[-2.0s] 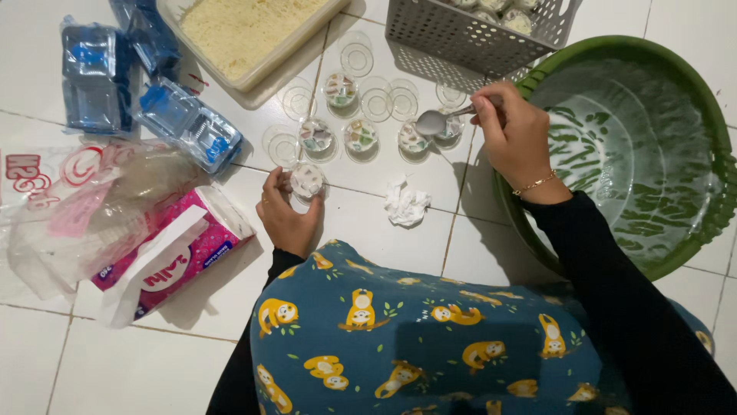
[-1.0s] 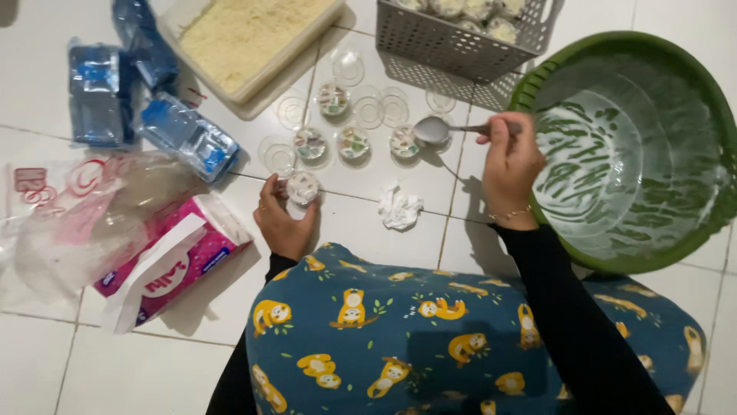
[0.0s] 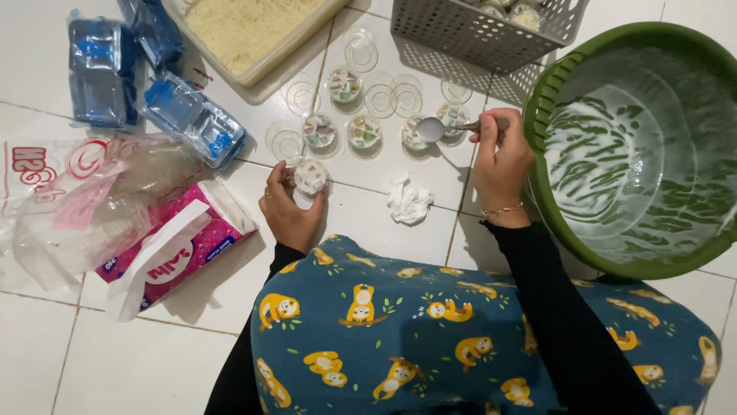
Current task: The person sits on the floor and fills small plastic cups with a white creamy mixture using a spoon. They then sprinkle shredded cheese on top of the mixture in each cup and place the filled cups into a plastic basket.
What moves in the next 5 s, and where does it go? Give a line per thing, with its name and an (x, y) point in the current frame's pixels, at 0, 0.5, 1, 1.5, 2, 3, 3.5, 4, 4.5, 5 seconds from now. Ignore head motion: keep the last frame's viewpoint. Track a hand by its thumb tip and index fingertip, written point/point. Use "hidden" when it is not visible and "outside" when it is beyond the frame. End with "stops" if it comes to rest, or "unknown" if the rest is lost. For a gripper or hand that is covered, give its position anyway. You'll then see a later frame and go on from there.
metal spoon: (454, 128) (454, 127) (444, 127) (460, 121) (458, 126) (460, 138) (455, 145) (459, 145) (369, 152) (336, 168)
right hand: (493, 116)/(487, 119) (493, 118)/(486, 121) (461, 118)/(460, 119) (507, 103)/(498, 108) (509, 112)/(501, 115) (509, 139)/(504, 138) (502, 148)/(496, 146) (508, 160)/(504, 157) (418, 141)/(410, 142) (350, 172)/(344, 168)

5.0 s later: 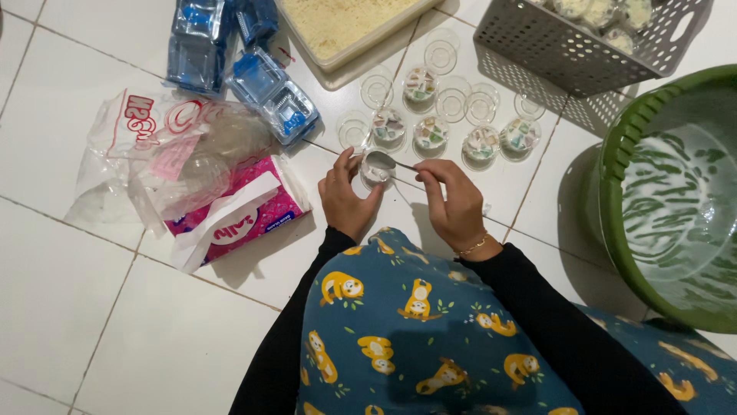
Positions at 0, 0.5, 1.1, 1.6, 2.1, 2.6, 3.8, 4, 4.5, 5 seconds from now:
metal spoon: (403, 166) (417, 159) (676, 217) (639, 201) stops
crumpled white tissue: (460, 209) (460, 209) (460, 209) (452, 211) (389, 159) (403, 191) (470, 186) stops
small filled plastic cup with hinged lid: (375, 172) (375, 171) (377, 174) (379, 175) (384, 181) (384, 178) (365, 161) stops
left hand: (378, 189)/(351, 150) (378, 190)/(351, 152) (390, 187)/(356, 149) (392, 193)/(368, 156) (387, 199)/(376, 161) (389, 196)/(374, 157) (370, 182)/(337, 149) stops
right hand: (424, 171)/(419, 167) (452, 157)/(445, 158) outside (459, 235)/(451, 202) (391, 163)/(392, 152) (412, 196)/(408, 190) (377, 34)/(382, 29) (381, 32)/(375, 20) (378, 20)/(368, 7) (377, 20)/(371, 16)

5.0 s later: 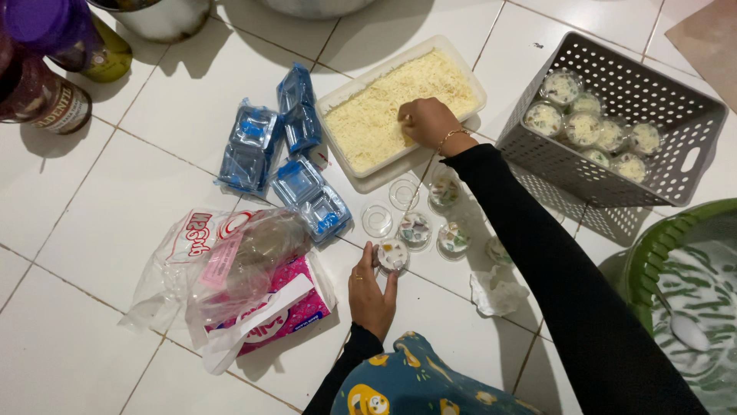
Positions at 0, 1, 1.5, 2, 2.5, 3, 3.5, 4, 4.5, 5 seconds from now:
right hand: (406, 128)/(401, 124) (396, 254)/(388, 246) (394, 248)/(386, 244) (428, 217)/(424, 208) (417, 218)/(411, 214) (461, 228)/(450, 224) (452, 189)/(443, 185) (405, 133)/(402, 135) (435, 140)/(452, 149) (455, 228)/(459, 226)

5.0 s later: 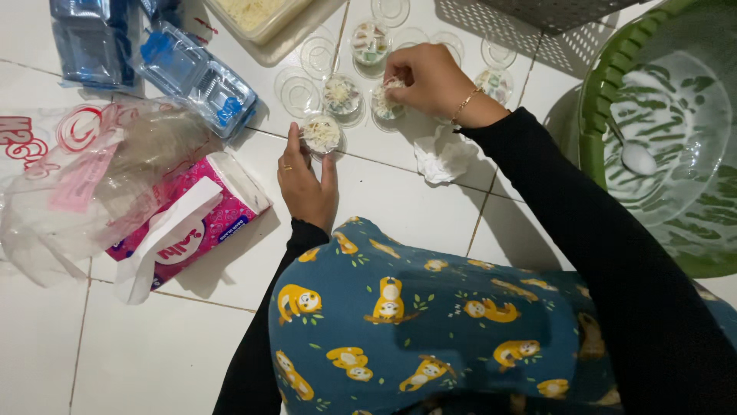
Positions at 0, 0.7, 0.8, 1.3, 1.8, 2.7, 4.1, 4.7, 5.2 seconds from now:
right hand: (390, 93)/(393, 88) (457, 93)/(451, 96) (454, 97)/(452, 98) (504, 72)/(496, 77) (500, 57)/(499, 53) outside (454, 41)/(453, 39) (505, 86)/(502, 88) (457, 103)/(450, 99)

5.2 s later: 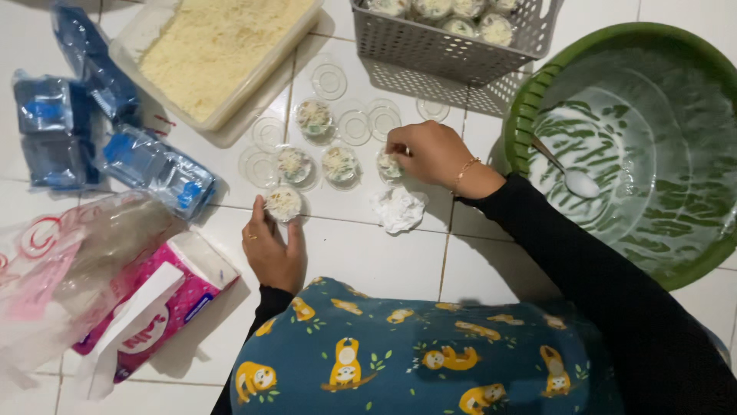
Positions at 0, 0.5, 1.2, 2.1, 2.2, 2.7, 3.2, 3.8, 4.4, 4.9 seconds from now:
crumpled white tissue: (398, 209) (382, 216) (297, 197) (334, 236) (344, 236) (360, 238) hidden hidden hidden (341, 247)
small filled plastic cup with hinged lid: (282, 204) (285, 205) (299, 221) (303, 228) (299, 228) (302, 232) (305, 229) (304, 226) stops
left hand: (293, 225)/(258, 201) (302, 223)/(253, 201) (318, 245)/(283, 201) (315, 250)/(285, 209) (318, 250)/(276, 211) (283, 247)/(275, 225) (299, 257)/(286, 232) (294, 262)/(285, 228) (295, 261)/(287, 225) (291, 232)/(300, 219)
right hand: (399, 157)/(392, 154) (388, 230)/(372, 207) (302, 199)/(286, 196) (339, 240)/(326, 237) (348, 239)/(333, 235) (350, 240)/(347, 235) (336, 254)/(323, 250) (336, 250)/(314, 246) (337, 247)/(314, 241) (323, 249)/(320, 241)

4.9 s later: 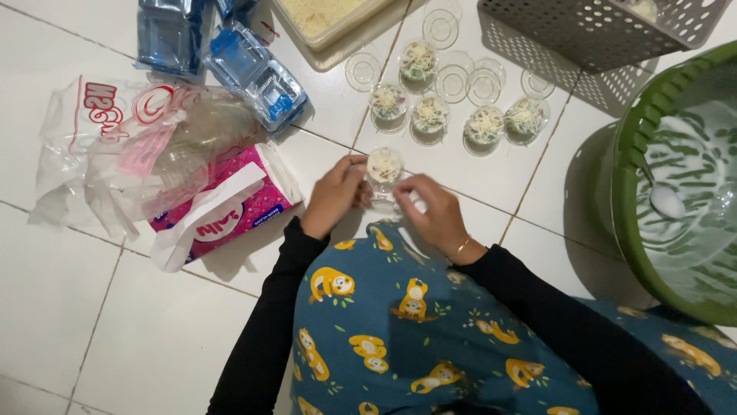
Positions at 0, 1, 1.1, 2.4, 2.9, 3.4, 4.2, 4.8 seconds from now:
crumpled white tissue: (415, 198) (415, 172) (414, 173) (434, 202) (447, 221) stops
small filled plastic cup with hinged lid: (385, 167) (384, 165) (382, 165) (465, 172) (465, 172) (465, 172) (465, 172) hidden
small filled plastic cup with hinged lid: (388, 103) (388, 103) (388, 103) (388, 103) (378, 134) stops
left hand: (371, 171)/(377, 162) (365, 172)/(364, 156) (364, 172)/(364, 156) (389, 137)/(383, 72) (388, 174)/(347, 113) (378, 166)/(338, 114) stops
right hand: (394, 196)/(394, 188) (394, 170)/(394, 152) (394, 171)/(387, 153) (435, 199)/(425, 185) (424, 161)/(424, 148) outside (386, 128)/(378, 122) (402, 143)/(382, 141)

